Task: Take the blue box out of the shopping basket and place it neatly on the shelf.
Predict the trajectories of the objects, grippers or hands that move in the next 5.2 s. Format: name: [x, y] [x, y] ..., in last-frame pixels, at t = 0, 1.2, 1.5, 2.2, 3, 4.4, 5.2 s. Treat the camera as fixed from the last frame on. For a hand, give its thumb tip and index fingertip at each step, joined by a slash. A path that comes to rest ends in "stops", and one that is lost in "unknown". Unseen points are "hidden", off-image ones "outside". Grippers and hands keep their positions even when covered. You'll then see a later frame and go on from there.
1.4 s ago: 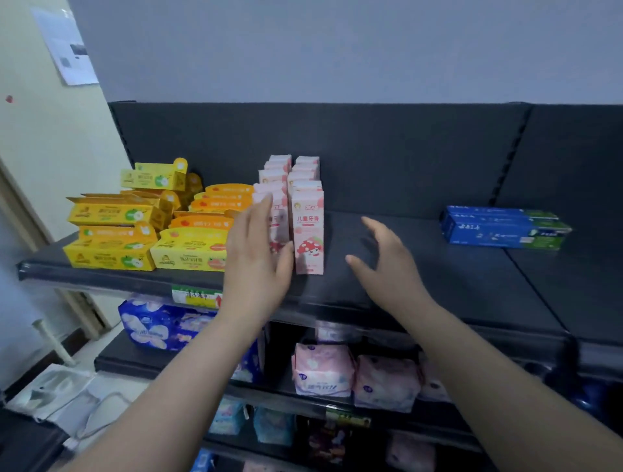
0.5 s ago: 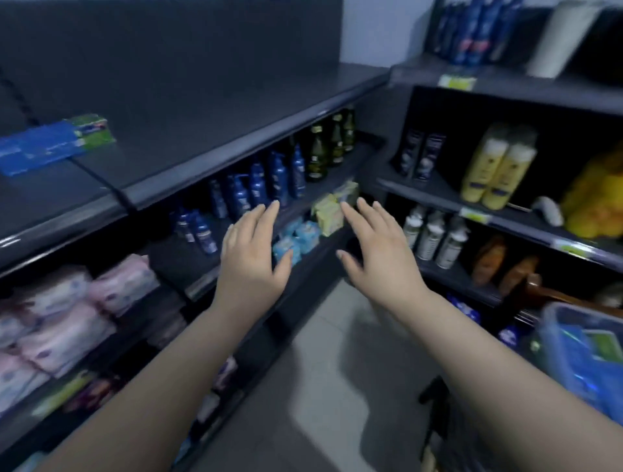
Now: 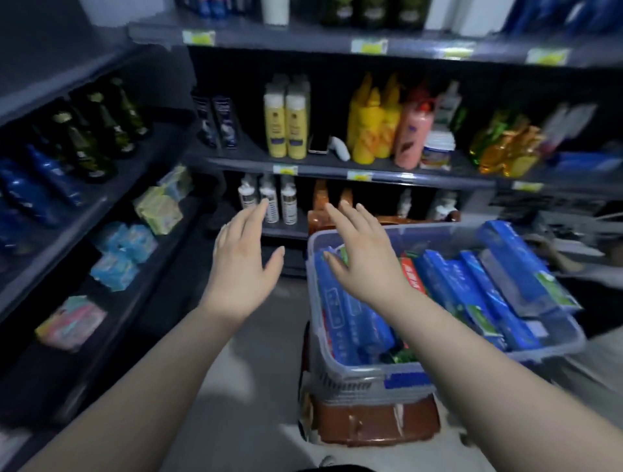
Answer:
blue toothpaste box with green end: [368, 316] [370, 290] [343, 238] [263, 240] [237, 250] outside outside
blue toothpaste box with light-blue end: [335, 309] [335, 309] [335, 309] [335, 309] [346, 286] outside outside
left hand: [281, 244]/[263, 197] [337, 284]/[328, 244] [353, 277]/[340, 226] [215, 252]/[219, 241] [197, 267]/[195, 256] outside outside
right hand: [326, 251]/[329, 204] [356, 281]/[376, 290] [350, 225]/[343, 233] [336, 243]/[337, 231] [337, 266]/[340, 262] outside outside

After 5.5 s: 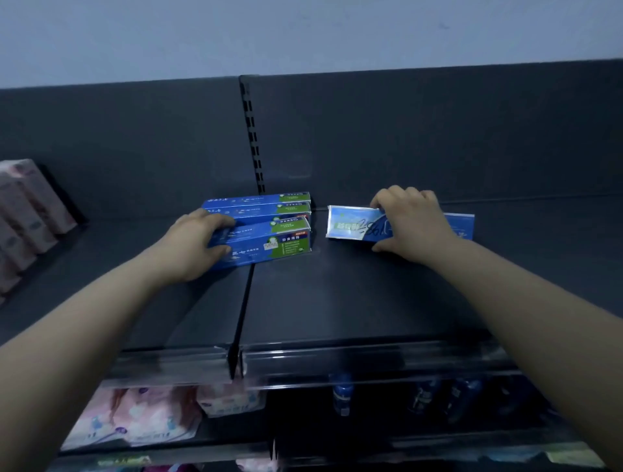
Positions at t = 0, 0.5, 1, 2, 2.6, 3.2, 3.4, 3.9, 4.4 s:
blue toothpaste box with green end: [259, 243] [227, 245] [227, 245] [200, 239] [163, 233] [155, 236] stops
blue toothpaste box with light-blue end: [399, 225] [404, 171] [395, 215] [400, 212] [400, 212] [381, 212] [359, 211] [294, 215] [294, 215]
blue toothpaste box with green end: [257, 200] [257, 200] [257, 200] [198, 203] [163, 199] stops
blue toothpaste box with green end: [257, 210] [257, 210] [257, 210] [197, 214] [162, 209] [156, 213] stops
left hand: [226, 248]/[231, 218] [379, 218]/[354, 178] [364, 208]/[371, 194] [172, 256]/[173, 204] [165, 246]/[165, 198] [273, 239]/[277, 193] [253, 241]/[255, 196] [250, 259]/[257, 210] outside
right hand: [371, 244]/[374, 205] [397, 142]/[408, 156] [421, 215]/[423, 180] [223, 243]/[248, 191] [195, 238]/[222, 188] [360, 214]/[361, 191] [329, 212]/[327, 194] [296, 242]/[307, 200] unknown

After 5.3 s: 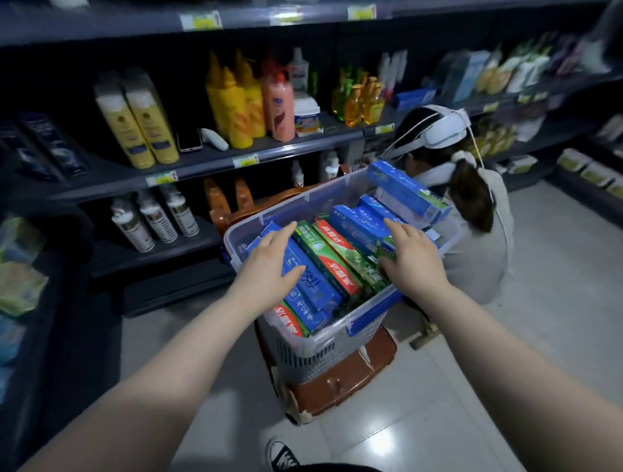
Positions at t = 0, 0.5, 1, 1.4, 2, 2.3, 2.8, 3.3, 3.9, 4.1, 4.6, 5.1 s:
blue toothpaste box with green end: [364, 230] [356, 208] [350, 190] [299, 202] outside hidden hidden hidden hidden hidden hidden hidden
blue toothpaste box with green end: [409, 192] [409, 192] [407, 187] [349, 168] outside outside hidden hidden hidden hidden hidden hidden
left hand: [304, 263]/[293, 217] [320, 222]/[307, 201] [358, 199]/[330, 195] [307, 216]/[301, 204] outside unknown
right hand: [380, 257]/[389, 218] [372, 228]/[376, 228] [417, 199]/[433, 181] [377, 189]/[377, 158] [3, 369]/outside outside unknown

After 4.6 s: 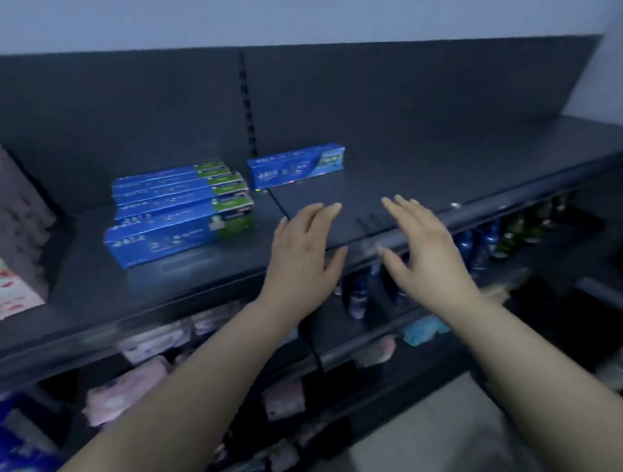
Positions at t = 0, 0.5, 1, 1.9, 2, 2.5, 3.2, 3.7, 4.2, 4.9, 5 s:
pink children's toothpaste box: hidden hidden hidden hidden hidden hidden hidden hidden outside [91, 318] [81, 296]
blue toothpaste box with dark end: hidden hidden hidden hidden hidden hidden hidden hidden outside [256, 264] [224, 249]
left hand: [342, 247]/[335, 209] outside unknown
right hand: [378, 247]/[385, 199] outside unknown

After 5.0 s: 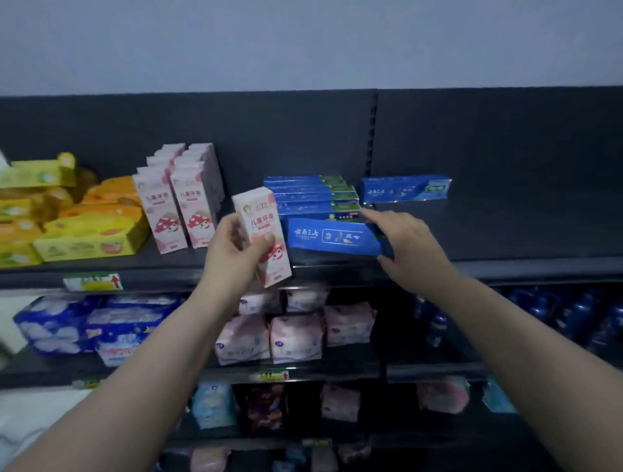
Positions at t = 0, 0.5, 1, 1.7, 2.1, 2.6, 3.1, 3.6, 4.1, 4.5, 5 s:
pink children's toothpaste box: [263, 236] [204, 218] [195, 206] [169, 211] [157, 209] [133, 209] [133, 206] [139, 203] [133, 202] [124, 207] hidden
pink children's toothpaste box: [194, 208] [194, 208] [194, 208] [194, 208] [194, 208] [180, 206] [168, 204] [175, 200] [162, 198] [156, 203] hidden
left hand: [267, 233]/[256, 218] [204, 215]/[190, 201] [174, 211]/[128, 166] [157, 202]/[148, 164] [141, 174]/[144, 161] [147, 200]/[129, 179] [147, 191]/[132, 172] [153, 197]/[131, 156] [154, 200]/[128, 150] [261, 222]/[258, 176] outside
right hand: [386, 255]/[363, 210] [255, 225]/[251, 198] [203, 220]/[207, 200] [184, 226]/[189, 205] [169, 227]/[184, 205] [176, 186]/[179, 169] [170, 195]/[172, 177] [179, 198]/[192, 154] [177, 208]/[200, 164] [279, 238]/[298, 189] unknown

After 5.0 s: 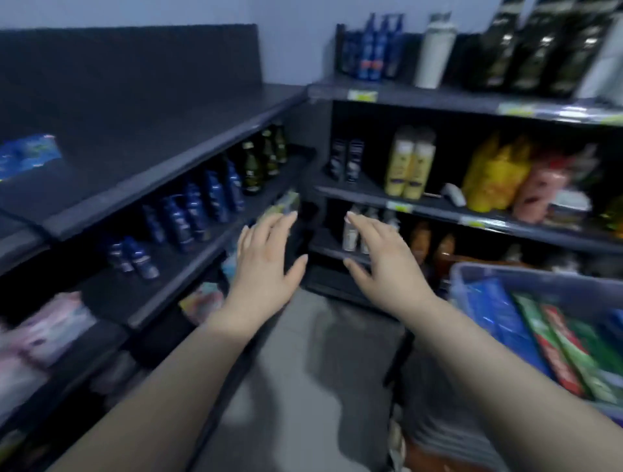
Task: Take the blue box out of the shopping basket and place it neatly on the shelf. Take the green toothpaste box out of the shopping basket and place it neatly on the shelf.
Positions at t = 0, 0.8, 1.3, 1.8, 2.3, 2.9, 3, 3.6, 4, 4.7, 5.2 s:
red and green Colgate toothpaste box: [576, 352] [575, 331] [609, 301] [499, 247] [456, 237] [254, 152] [220, 135] [132, 90] [127, 114] [112, 98] [112, 98]
green Colgate toothpaste box: [548, 343] [548, 343] [548, 343] [550, 339] [567, 263] [327, 160] [293, 146] [187, 86] [165, 97] [152, 84] [169, 94]
left hand: [303, 253]/[294, 212] [529, 301]/[533, 272] [563, 275]/[541, 263] [462, 234]/[447, 231] [409, 225]/[395, 222] [208, 150]/[204, 154] [177, 139]/[173, 141] [103, 107]/[77, 96] [109, 135]/[85, 126] [119, 59]/[145, 81] [143, 99]/[142, 92]
right hand: [346, 260]/[349, 215] [563, 356]/[586, 356] [615, 313]/[611, 317] [534, 346]/[550, 338] [571, 271]/[558, 263] [336, 170]/[325, 161] [303, 155]/[292, 148] [188, 101]/[184, 95] [164, 109]/[159, 107] [169, 99]/[164, 82] [190, 103]/[179, 71]

